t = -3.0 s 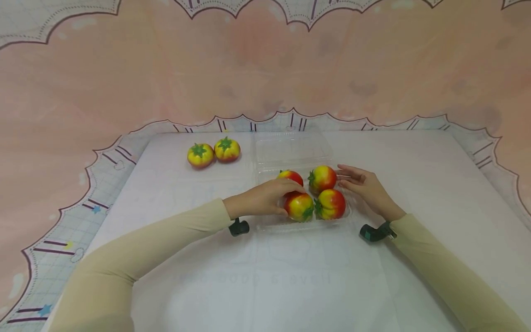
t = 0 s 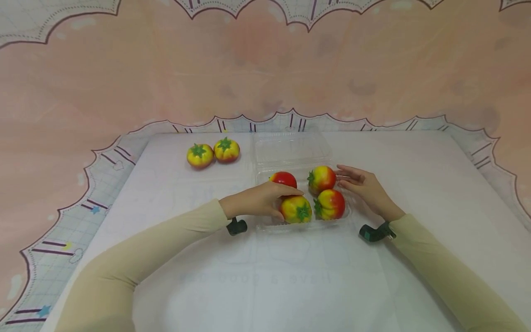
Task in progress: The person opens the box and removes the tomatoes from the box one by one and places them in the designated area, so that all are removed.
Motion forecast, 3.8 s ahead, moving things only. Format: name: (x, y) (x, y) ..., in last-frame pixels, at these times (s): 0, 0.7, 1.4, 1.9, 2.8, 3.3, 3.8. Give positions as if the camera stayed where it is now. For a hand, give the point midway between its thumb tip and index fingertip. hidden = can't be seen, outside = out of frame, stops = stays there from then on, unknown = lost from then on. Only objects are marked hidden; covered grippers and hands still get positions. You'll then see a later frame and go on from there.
yellow-red tomato with green stem: (296, 209) (295, 205) (290, 192) (282, 179) (260, 155) (245, 147) (229, 142)
left hand: (286, 208) (283, 203) (277, 189) (268, 177) (245, 156) (230, 148) (215, 144)

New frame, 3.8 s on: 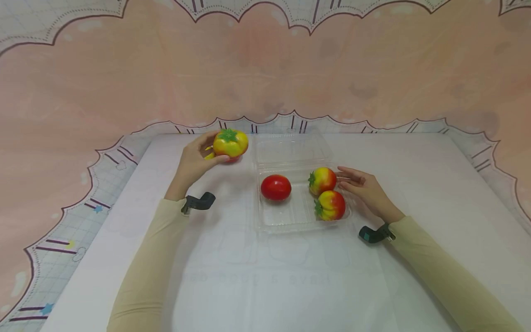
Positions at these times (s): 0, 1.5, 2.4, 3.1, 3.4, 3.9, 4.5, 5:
yellow-red tomato with green stem: (231, 143) (188, 143) (173, 146) (172, 151) (170, 154) (169, 158) (172, 161) (174, 164)
left hand: (217, 145) (175, 144) (160, 147) (158, 151) (157, 153) (155, 158) (159, 161) (161, 164)

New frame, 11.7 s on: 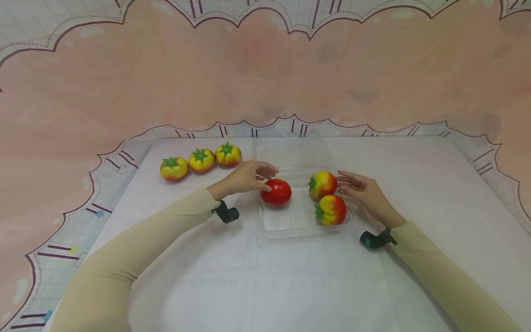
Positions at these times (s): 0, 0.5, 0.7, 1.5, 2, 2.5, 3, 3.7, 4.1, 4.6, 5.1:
yellow-red tomato with green stem: (276, 192) (277, 194) (277, 194) (277, 201) (278, 208) (276, 213) (276, 215) (279, 217) (280, 217) (280, 214) (281, 209)
left hand: (266, 180) (267, 184) (267, 186) (269, 185) (270, 192) (268, 202) (268, 208) (269, 209) (269, 212) (270, 211) (270, 205)

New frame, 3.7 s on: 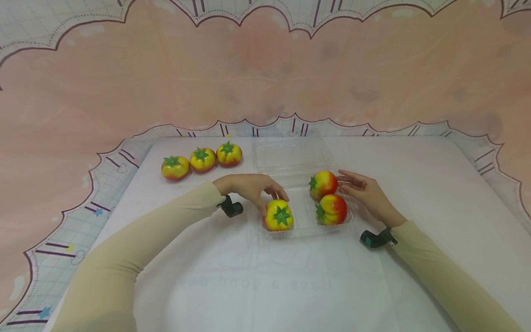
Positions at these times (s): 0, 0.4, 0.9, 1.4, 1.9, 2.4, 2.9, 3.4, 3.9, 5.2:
yellow-red tomato with green stem: (280, 216) (281, 216) (281, 214) (281, 209) (284, 202) (286, 204) (286, 203) (285, 199) (285, 193) (261, 166)
left hand: (269, 208) (269, 211) (271, 210) (271, 204) (273, 198) (275, 200) (275, 201) (275, 196) (275, 190) (249, 165)

